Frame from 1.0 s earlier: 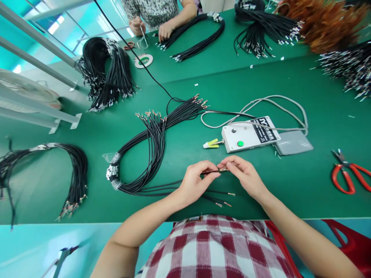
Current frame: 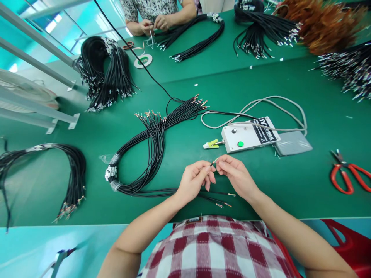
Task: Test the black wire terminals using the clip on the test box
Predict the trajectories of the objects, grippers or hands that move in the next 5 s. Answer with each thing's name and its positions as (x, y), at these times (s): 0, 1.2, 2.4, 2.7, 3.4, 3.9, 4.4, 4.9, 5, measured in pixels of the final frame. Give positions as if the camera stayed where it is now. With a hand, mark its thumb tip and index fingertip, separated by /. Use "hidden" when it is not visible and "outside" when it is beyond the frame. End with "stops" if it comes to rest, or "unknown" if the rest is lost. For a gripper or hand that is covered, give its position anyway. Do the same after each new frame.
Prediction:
black wire with terminals: (168, 189) (171, 189) (170, 189) (170, 189) (161, 190) (150, 190) stops
left hand: (214, 165)/(215, 171) (223, 168)/(219, 168) (219, 167)/(217, 166) (214, 166)/(213, 168) (203, 158)/(203, 161) (200, 145)/(199, 148) stops
right hand: (219, 161)/(217, 163) (218, 169)/(219, 171) (218, 167)/(218, 171) (219, 168)/(219, 172) (215, 155)/(214, 153) (216, 141)/(216, 145) (216, 145)/(213, 141) (245, 156)/(242, 156) (245, 155)/(242, 155)

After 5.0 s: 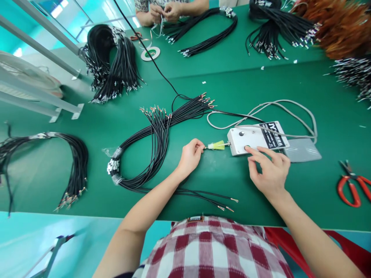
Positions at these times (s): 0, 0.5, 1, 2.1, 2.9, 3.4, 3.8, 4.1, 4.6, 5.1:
black wire with terminals: (152, 188) (138, 141) hidden hidden hidden hidden hidden hidden hidden hidden
black wire with terminals: (196, 192) (196, 192) (182, 190) (176, 189) (177, 188) (171, 187) (161, 186) (160, 182) stops
left hand: (203, 146)/(203, 148) (129, 119)/(129, 120) (231, 194)/(233, 196) (223, 171)/(220, 174) (216, 166)/(215, 171) (213, 165)/(213, 170) (205, 150)/(202, 153) (205, 147)/(204, 150) stops
right hand: (252, 159)/(248, 159) (242, 174)/(240, 172) (240, 174)/(237, 171) (224, 168)/(222, 168) (225, 166)/(223, 169) (221, 165)/(217, 166) (222, 143)/(220, 145) (222, 142)/(222, 146) (229, 148)/(225, 141) (251, 160)/(247, 157)

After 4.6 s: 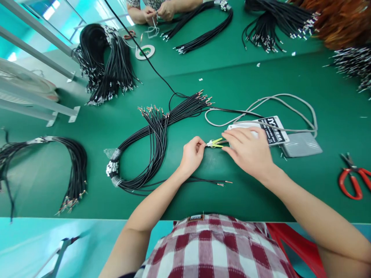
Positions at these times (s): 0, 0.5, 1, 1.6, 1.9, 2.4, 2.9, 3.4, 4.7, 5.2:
black wire with terminals: (159, 182) (160, 183) (177, 176) (170, 164) stops
black wire with terminals: (200, 181) (200, 181) (200, 181) (172, 181) stops
left hand: (204, 145)/(204, 149) (203, 145)/(203, 149) (181, 138)/(180, 140) (208, 185)/(210, 186) (204, 184)/(207, 186) (218, 173)/(219, 174) (216, 170)/(218, 172) (215, 169)/(216, 172) (213, 172)/(213, 162) (213, 167)/(214, 167)
right hand: (229, 146)/(224, 138) (250, 157)/(246, 154) (221, 193)/(217, 188) (235, 173)/(231, 174) (233, 182)/(228, 183) (226, 167)/(222, 166) (218, 162)/(216, 165) (217, 165)/(216, 166) (212, 168)/(213, 171) (216, 167)/(216, 172)

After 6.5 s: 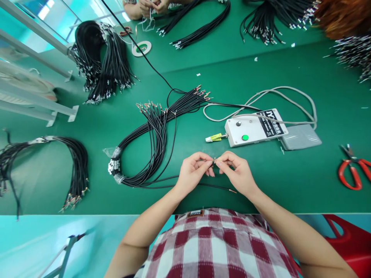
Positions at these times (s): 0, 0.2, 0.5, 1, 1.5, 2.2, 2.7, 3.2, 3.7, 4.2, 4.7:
black wire with terminals: (170, 178) (170, 178) (170, 176) (167, 173) (168, 170) (168, 171) (169, 171) (168, 172) (162, 177) (161, 177) (155, 178)
left hand: (215, 161)/(213, 162) (215, 161)/(212, 163) (213, 164)/(211, 164) (207, 155)/(206, 156) (210, 157)/(208, 159) (209, 155)/(205, 158) (209, 155)/(205, 159) (207, 152)/(204, 158) (201, 148)/(203, 153) (199, 148)/(201, 152) (190, 144)/(184, 144)
right hand: (215, 161)/(217, 167) (215, 161)/(217, 166) (215, 161)/(216, 166) (214, 156)/(214, 161) (214, 150)/(212, 154) (211, 154)/(211, 157) (210, 154)/(211, 157) (214, 151)/(213, 154) (212, 153)/(212, 155) stops

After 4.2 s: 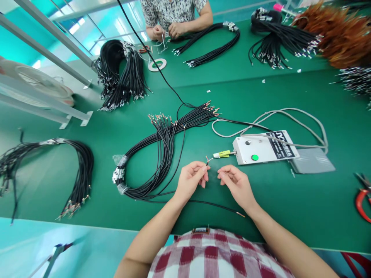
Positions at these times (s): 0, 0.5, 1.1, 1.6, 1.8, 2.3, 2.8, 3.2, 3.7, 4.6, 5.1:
black wire with terminals: (168, 193) (161, 193) (150, 197) (150, 197) (150, 197) (149, 196) (147, 198) (150, 205) (223, 198) (227, 194) (228, 189)
left hand: (208, 165)/(209, 169) (199, 160)/(192, 159) (187, 153)/(186, 152) (189, 153)/(186, 153) (189, 153)/(187, 152) (186, 154)/(184, 153) (195, 163)/(192, 161) (203, 176)/(197, 169) (210, 201)/(227, 193) (243, 139)/(239, 133) (240, 134)/(234, 135)
right hand: (220, 172)/(219, 174) (220, 172)/(219, 174) (219, 173)/(218, 174) (219, 174)/(218, 175) (219, 173)/(218, 175) (219, 174)/(217, 174) (217, 174)/(216, 173) (200, 173)/(197, 175) (236, 146)/(226, 149) (230, 146)/(231, 151) (229, 146)/(229, 151)

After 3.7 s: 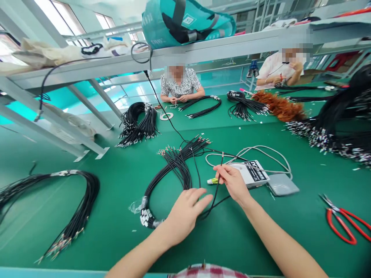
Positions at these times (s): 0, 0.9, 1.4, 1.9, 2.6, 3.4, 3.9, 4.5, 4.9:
black wire with terminals: (212, 207) (213, 201) (215, 199) (216, 199) (215, 199) (216, 199) (216, 190) (199, 201) (181, 214)
left hand: (203, 210)/(215, 205) (218, 160)/(217, 158) (217, 158)/(215, 160) (214, 157)/(212, 159) (214, 157)/(211, 158) (208, 157)/(208, 158) (216, 216)/(215, 214) (193, 198)/(188, 197) (184, 186)/(177, 191)
right hand: (216, 166)/(212, 170) (213, 166)/(215, 172) (213, 167)/(214, 172) (212, 168)/(213, 171) (212, 168)/(213, 171) (211, 169)/(212, 172) (211, 168)/(212, 173) (203, 181)/(198, 178) (186, 207)/(191, 210)

